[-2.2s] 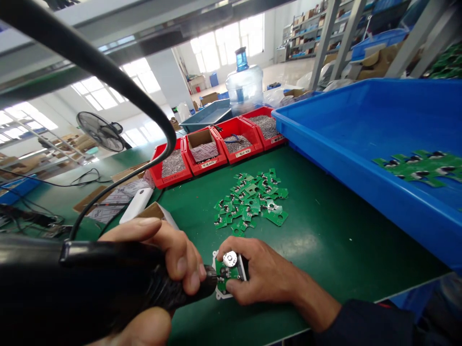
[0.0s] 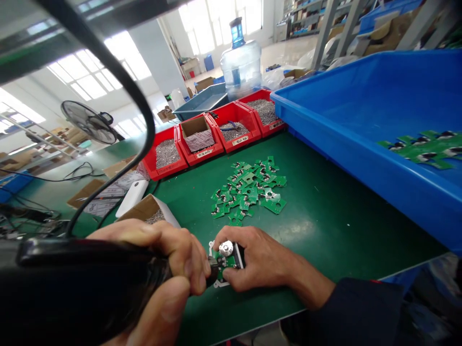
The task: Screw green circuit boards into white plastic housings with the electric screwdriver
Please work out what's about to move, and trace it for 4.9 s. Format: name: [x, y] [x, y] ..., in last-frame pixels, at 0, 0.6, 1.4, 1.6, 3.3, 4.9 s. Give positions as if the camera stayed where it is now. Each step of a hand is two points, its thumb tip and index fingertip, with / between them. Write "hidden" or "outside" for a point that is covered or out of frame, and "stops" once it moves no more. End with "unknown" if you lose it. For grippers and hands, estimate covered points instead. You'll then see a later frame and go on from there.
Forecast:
black electric screwdriver: [90, 286] [80, 276] [85, 254] [86, 249] hidden hidden
white plastic housing with green circuit board: [226, 262] [225, 262] [230, 260] [229, 262] [359, 320] hidden
left hand: [190, 271]/[155, 229] [152, 273]/[126, 224] unknown
right hand: [230, 273]/[215, 255] [229, 274]/[215, 255] [226, 276]/[216, 256] [230, 276]/[215, 254] outside/[335, 270] outside

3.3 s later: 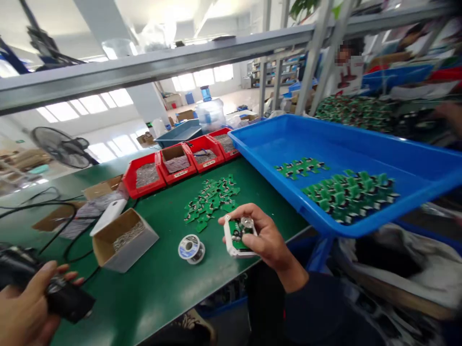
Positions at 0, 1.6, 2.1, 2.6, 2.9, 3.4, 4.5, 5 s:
white plastic housing with metal disc: hidden hidden hidden [273, 261] [195, 247] [185, 240] stops
right hand: [242, 241]/[236, 220] [346, 318]/[349, 315] unknown

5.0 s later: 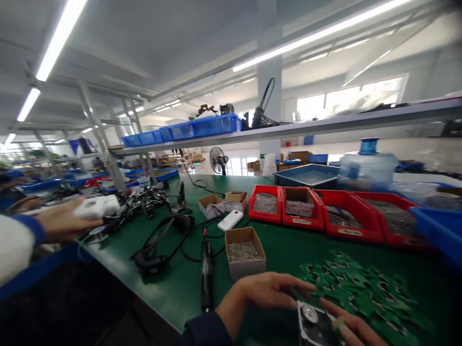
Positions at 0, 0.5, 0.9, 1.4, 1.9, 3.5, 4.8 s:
white plastic housing with metal disc: [318, 327] [321, 330] [326, 332] [326, 332] [327, 338] stops
green circuit board: [338, 327] [344, 342] outside [309, 313] [325, 336] stops
left hand: [306, 321]/[315, 292] [310, 323]/[312, 299] outside [308, 321]/[296, 305] [313, 324]/[312, 316] [256, 246]/[252, 245] [254, 243]/[251, 243]

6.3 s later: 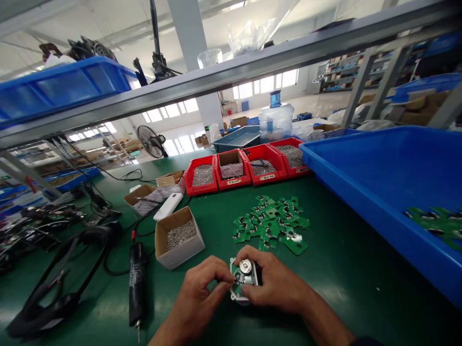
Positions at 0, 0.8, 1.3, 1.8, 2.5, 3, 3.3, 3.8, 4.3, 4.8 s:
left hand: [229, 279]/[231, 288] [196, 225]/[197, 227] [197, 230]/[195, 226] [196, 224]/[193, 222] [192, 219]/[189, 222] [194, 229]/[195, 221] [204, 248]/[206, 242] [219, 263]/[218, 267] [234, 282]/[234, 288] [240, 284]/[243, 293]

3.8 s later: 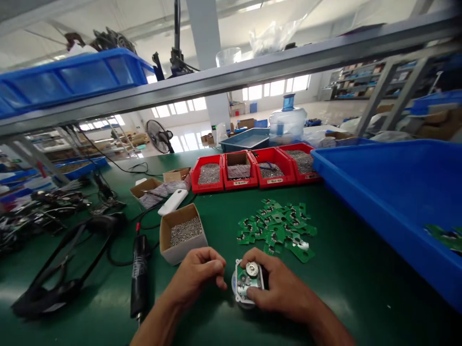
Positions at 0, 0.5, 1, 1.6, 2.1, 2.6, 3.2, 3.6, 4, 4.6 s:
left hand: [225, 264]/[223, 267] [240, 284]/[239, 290] [246, 287]/[248, 297] [202, 229]/[197, 229] [201, 230]/[197, 230] [217, 248]/[215, 248] [243, 281]/[245, 287] [245, 280]/[247, 289] [232, 293]/[253, 287] [198, 234]/[198, 235]

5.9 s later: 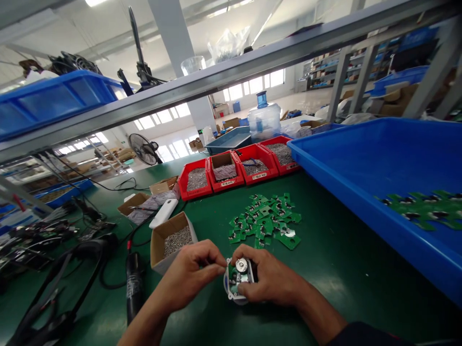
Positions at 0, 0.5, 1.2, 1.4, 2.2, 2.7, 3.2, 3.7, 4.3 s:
black electric screwdriver: [134, 288] [134, 288] [134, 288] [134, 288] [135, 262] [158, 229] [164, 229] [161, 232] [159, 245]
left hand: [220, 264]/[217, 266] [232, 277]/[237, 282] [212, 279]/[237, 273] [169, 255]/[169, 235] [120, 248]/[138, 239] [176, 244]/[181, 203] [187, 241]/[190, 210] [188, 244]/[189, 210] [213, 262]/[209, 225]

